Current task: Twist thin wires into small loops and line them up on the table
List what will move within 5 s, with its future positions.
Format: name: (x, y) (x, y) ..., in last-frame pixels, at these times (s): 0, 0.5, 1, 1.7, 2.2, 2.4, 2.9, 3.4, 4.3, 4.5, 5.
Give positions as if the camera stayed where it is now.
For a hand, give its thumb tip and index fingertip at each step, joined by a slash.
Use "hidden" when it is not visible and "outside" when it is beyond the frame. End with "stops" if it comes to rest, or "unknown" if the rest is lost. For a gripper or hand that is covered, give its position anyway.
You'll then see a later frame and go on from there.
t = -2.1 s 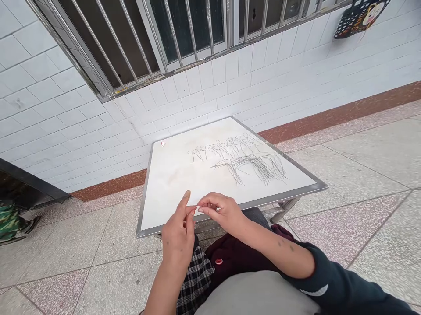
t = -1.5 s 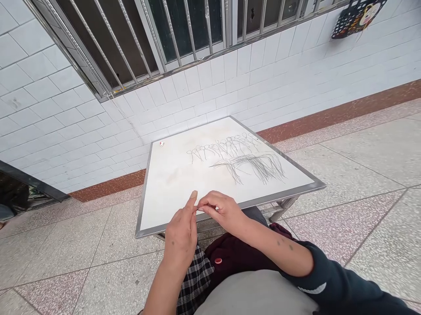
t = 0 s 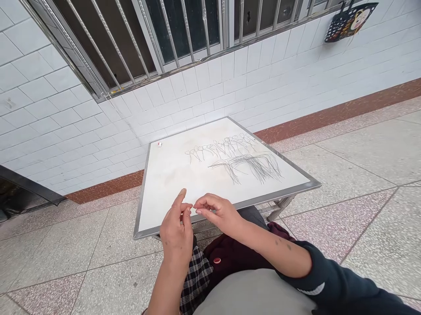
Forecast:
thin metal wire: (195, 208) (195, 211) (193, 216) (190, 217) (189, 220) (191, 220) (192, 223) (194, 224) (191, 213) (193, 214) (209, 195)
left hand: (187, 208)/(184, 192) (188, 209)/(184, 193) (185, 210)/(182, 194) (181, 208)/(176, 193) (177, 209)/(170, 195) (176, 210)/(170, 196) (170, 210)/(163, 196) (161, 211)/(153, 197) (185, 215)/(174, 196) (187, 216)/(179, 197) (181, 220)/(177, 202)
right hand: (198, 210)/(196, 211) (199, 211)/(196, 213) (197, 217)/(194, 218) (195, 219)/(191, 219) (195, 222)/(192, 223) (197, 223)/(193, 223) (200, 224)/(198, 227) (207, 227)/(204, 231) (193, 213)/(189, 217) (196, 214)/(192, 218) (211, 193)/(209, 197)

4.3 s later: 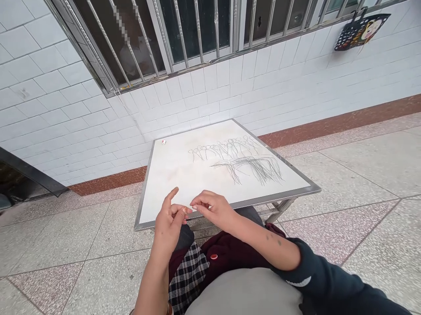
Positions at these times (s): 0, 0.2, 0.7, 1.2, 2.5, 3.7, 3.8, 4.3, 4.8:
thin metal wire: (193, 207) (194, 208) (210, 191) (222, 184) hidden hidden hidden hidden hidden
thin metal wire: hidden hidden hidden hidden hidden (170, 203) (177, 207) (186, 210) (195, 208)
left hand: (187, 207)/(177, 190) (189, 208)/(181, 191) (183, 211)/(179, 196) (180, 210)/(176, 203) (175, 203)/(173, 198) (172, 207)/(169, 200) (173, 208)/(169, 199) (184, 212)/(178, 198) (191, 214)/(186, 199)
right hand: (194, 207)/(191, 210) (197, 207)/(194, 211) (212, 189)/(211, 193) (222, 184)/(220, 185) unknown

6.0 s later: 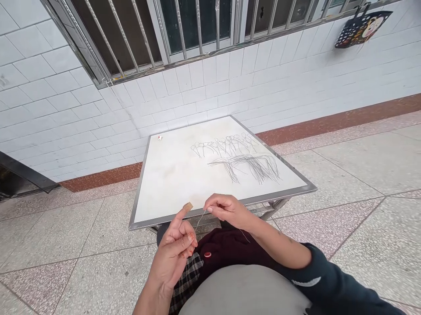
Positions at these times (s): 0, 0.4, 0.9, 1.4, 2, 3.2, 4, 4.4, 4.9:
thin metal wire: (205, 212) (217, 192) (204, 212) (206, 227) (203, 215) (203, 214) (209, 207) stops
left hand: (195, 233)/(190, 206) (176, 228)/(174, 206) (205, 211)/(202, 194) (207, 231)/(205, 207) (184, 229)/(185, 207) (189, 222)/(194, 196) (184, 221)/(187, 197) (183, 223)/(188, 198) (185, 227)/(191, 202)
right hand: (207, 210)/(205, 213) (221, 191)/(218, 193) (208, 210)/(202, 214) (214, 221)/(207, 229) (217, 208)/(209, 212) (212, 210)/(205, 213) (218, 203)/(211, 206) stops

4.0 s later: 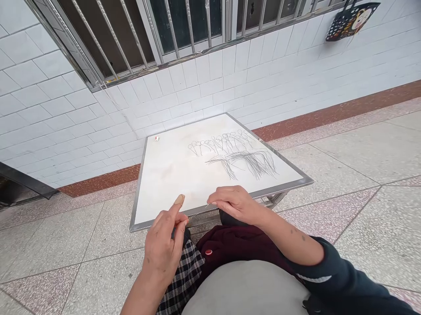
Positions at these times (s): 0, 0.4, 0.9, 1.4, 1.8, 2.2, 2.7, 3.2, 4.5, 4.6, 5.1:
thin metal wire: (206, 206) (208, 203) (208, 205) (208, 202) (203, 201) (203, 202) (201, 204) (198, 201) (193, 200) stops
left hand: (182, 221)/(183, 197) (180, 223)/(184, 198) (183, 227)/(188, 201) (178, 216)/(169, 194) (174, 214)/(166, 195) (187, 210)/(186, 193) (192, 205)/(190, 184) (191, 199)/(192, 179) (182, 195)/(184, 175) stops
right hand: (215, 201)/(208, 204) (217, 198)/(211, 202) (217, 200)/(210, 203) (216, 197)/(210, 201) (210, 201)/(205, 202) (208, 203)/(204, 206) (206, 205)/(200, 203) (202, 203)/(198, 202) (197, 202)/(192, 206) (197, 202)/(192, 207) (197, 203)/(191, 200)

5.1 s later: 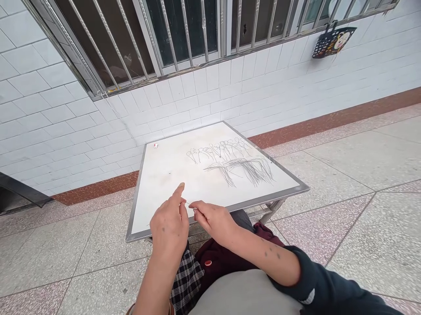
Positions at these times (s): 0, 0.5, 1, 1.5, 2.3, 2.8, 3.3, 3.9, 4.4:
thin metal wire: (190, 207) (192, 207) (192, 211) (184, 216) (191, 197) (195, 201) (195, 205) (207, 179) (219, 165)
left hand: (181, 204)/(182, 185) (181, 204)/(183, 186) (180, 203)/(183, 185) (154, 203)/(156, 184) (153, 207)/(148, 191) (172, 211)/(170, 197) (175, 211)/(173, 194) (174, 206)/(171, 195) (173, 211)/(172, 205)
right hand: (196, 211)/(190, 209) (199, 210)/(191, 209) (196, 213)/(188, 213) (197, 227)/(189, 229) (194, 200)/(194, 203) (199, 204)/(198, 207) (200, 207)/(197, 212) (211, 182)/(208, 184) (219, 167)/(220, 169)

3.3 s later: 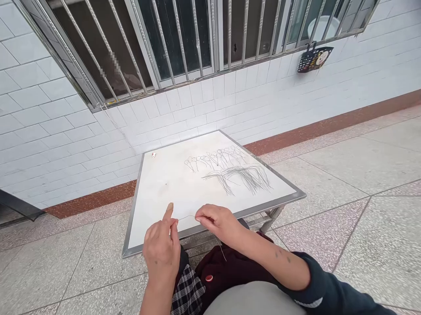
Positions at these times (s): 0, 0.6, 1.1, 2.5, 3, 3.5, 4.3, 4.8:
thin metal wire: (194, 216) (205, 188) (217, 174) hidden hidden hidden hidden hidden
thin metal wire: hidden hidden hidden hidden (182, 207) (188, 232) (192, 222) (199, 231)
left hand: (174, 223)/(172, 206) (173, 217)/(170, 206) (172, 222)/(171, 216) (173, 224)/(172, 214) (171, 215)/(167, 211) (167, 220)/(165, 213) (185, 231)/(179, 217) (191, 234)/(182, 214)
right hand: (200, 218)/(197, 223) (209, 191)/(207, 193) (217, 175)/(218, 178) unknown

